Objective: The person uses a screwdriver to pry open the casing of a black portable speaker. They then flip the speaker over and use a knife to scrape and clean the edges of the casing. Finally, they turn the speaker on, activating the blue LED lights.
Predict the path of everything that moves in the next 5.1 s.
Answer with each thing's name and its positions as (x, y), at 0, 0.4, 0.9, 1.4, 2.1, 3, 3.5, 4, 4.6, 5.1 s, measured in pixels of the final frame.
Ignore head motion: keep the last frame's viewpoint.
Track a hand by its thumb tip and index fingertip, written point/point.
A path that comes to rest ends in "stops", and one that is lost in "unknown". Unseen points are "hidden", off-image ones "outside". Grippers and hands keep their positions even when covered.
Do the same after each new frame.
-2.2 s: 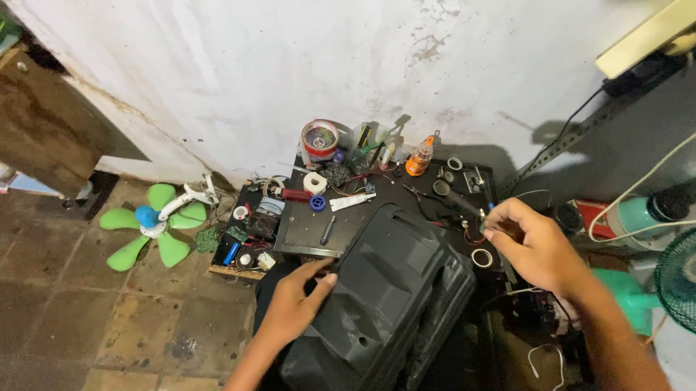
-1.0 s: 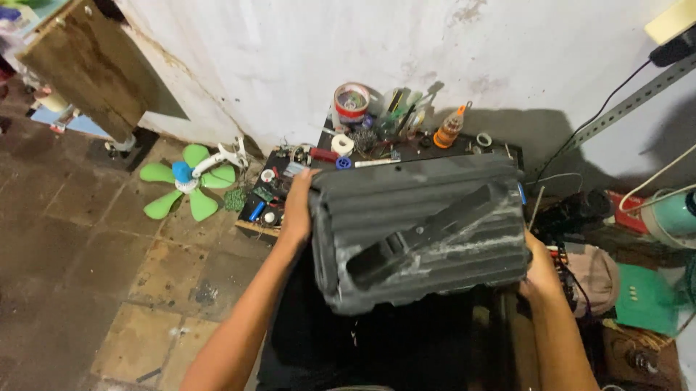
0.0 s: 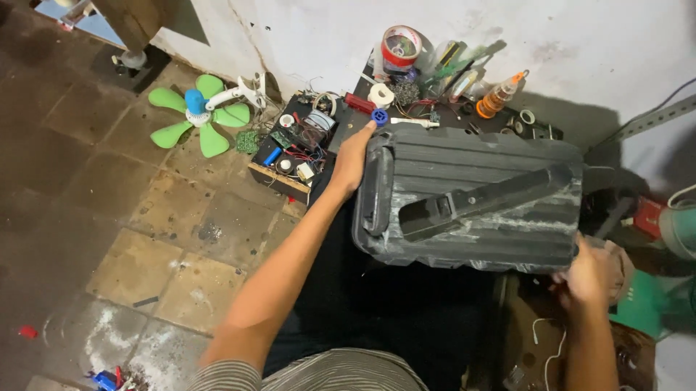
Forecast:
left hand: (372, 123)/(375, 120) (375, 121)/(382, 122) (374, 120)/(379, 150) (375, 119)/(369, 150) (376, 119)/(371, 150) (375, 119)/(377, 152) (375, 119)/(380, 151) (375, 118)/(384, 150) (375, 119)/(378, 152) (375, 119)/(377, 151)
right hand: (574, 230)/(570, 257) (574, 274)/(566, 229) (439, 268)/(425, 252) (424, 262)/(413, 266) (416, 257)/(418, 265) (392, 257)/(414, 274) (398, 258)/(419, 270) (428, 263)/(416, 267) (413, 262)/(408, 271) (383, 258)/(405, 259)

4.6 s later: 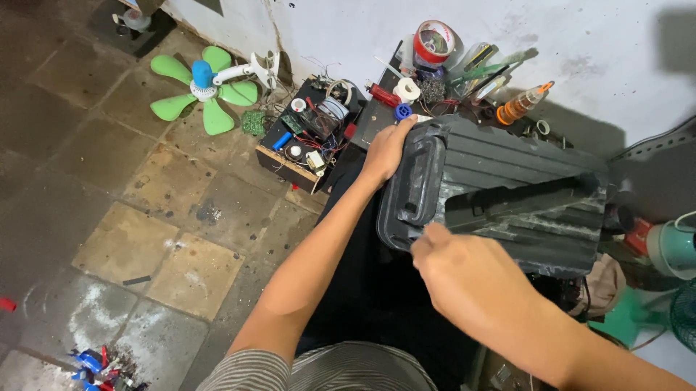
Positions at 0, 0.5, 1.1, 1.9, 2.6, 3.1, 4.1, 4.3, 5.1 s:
left hand: (412, 114)/(408, 148) (412, 114)/(407, 147) (412, 114)/(415, 145) (410, 114)/(413, 145) (411, 114)/(409, 147) (411, 113)/(418, 138) (411, 114)/(416, 134) (411, 114)/(409, 127) (410, 114)/(412, 142)
right hand: (444, 264)/(439, 272) (417, 257)/(440, 261) (423, 252)/(445, 257) (429, 250)/(457, 267) (422, 250)/(448, 265) (416, 278)/(435, 276) (464, 272)/(448, 279) (417, 254)/(440, 273) (419, 250)/(446, 262)

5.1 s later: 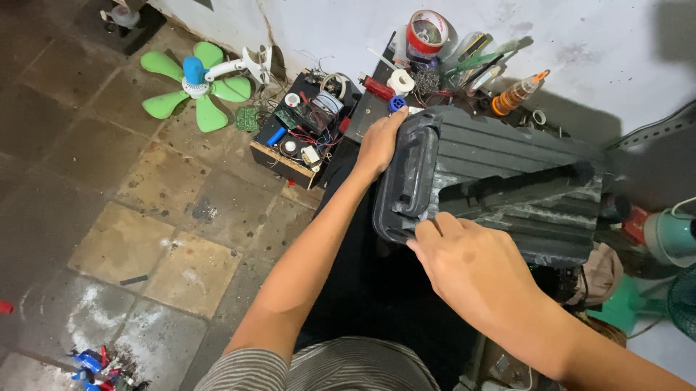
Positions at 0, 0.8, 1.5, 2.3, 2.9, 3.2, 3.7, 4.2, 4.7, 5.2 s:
right hand: (414, 243)/(442, 253) (450, 249)/(439, 258) (464, 251)/(437, 248) (445, 242)/(435, 258) (437, 246)/(426, 233) (414, 258)/(430, 234) (407, 259)/(427, 237) (425, 236)/(444, 247) (453, 243)/(423, 239) (419, 244)/(449, 248)

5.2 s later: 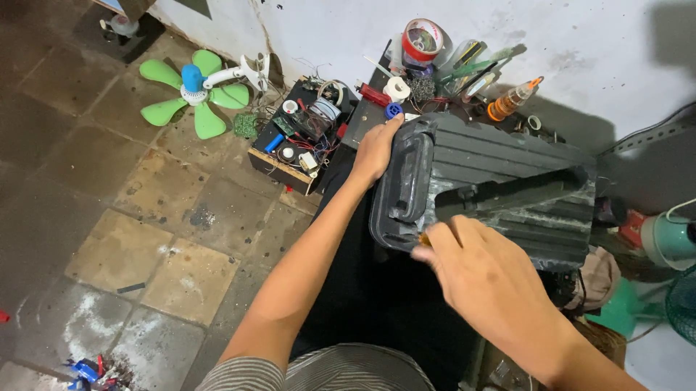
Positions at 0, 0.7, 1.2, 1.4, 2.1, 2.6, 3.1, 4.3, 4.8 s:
long orange-handled screwdriver: (422, 239) (419, 234) (435, 244) (481, 246) (629, 216) (479, 268) (436, 252) (428, 249) (422, 254)
left hand: (399, 114)/(402, 142) (398, 114)/(396, 145) (399, 113)/(400, 145) (400, 114)/(405, 142) (402, 118)/(391, 142) (402, 119)/(380, 145) stops
right hand: (418, 252)/(447, 256) (453, 252)/(426, 242) (477, 257)/(452, 258) (529, 257)/(509, 260) (595, 249)/(615, 233) (522, 284)/(517, 265) (449, 273)/(440, 258) (438, 260)/(442, 270) (417, 267)/(427, 255)

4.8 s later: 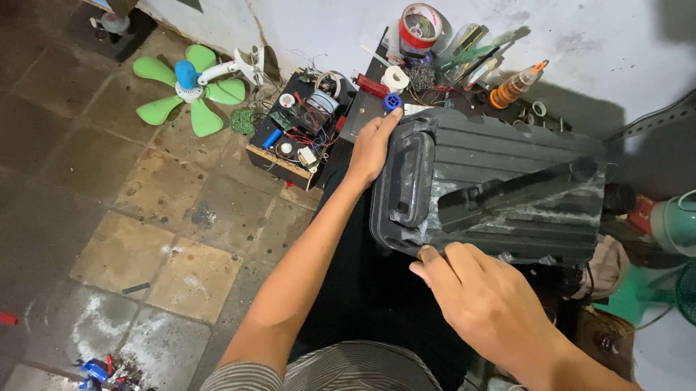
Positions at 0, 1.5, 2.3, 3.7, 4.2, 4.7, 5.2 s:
right hand: (416, 266)/(426, 253) (452, 279)/(423, 266) (413, 264)/(416, 282) (418, 258)/(407, 262) (410, 260)/(405, 263) (437, 271)/(407, 261) (432, 269)/(408, 259)

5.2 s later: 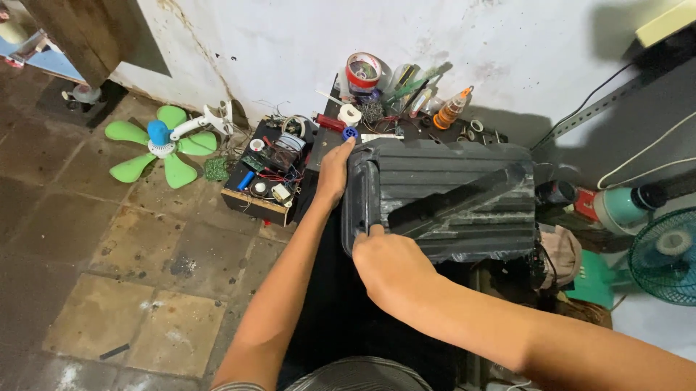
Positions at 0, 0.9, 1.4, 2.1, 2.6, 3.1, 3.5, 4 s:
left hand: (352, 140)/(336, 160) (351, 139)/(360, 155) (352, 139)/(344, 160) (351, 138)/(355, 158) (351, 140)/(363, 148) (350, 140)/(359, 149) (352, 140)/(359, 152) (350, 140)/(352, 157)
right hand: (395, 270)/(373, 266) (378, 283)/(374, 300) (395, 267)/(373, 266) (401, 285)/(371, 270) (388, 271)/(373, 274) (377, 273)/(370, 285) (387, 272)/(372, 269) (370, 273)/(369, 280)

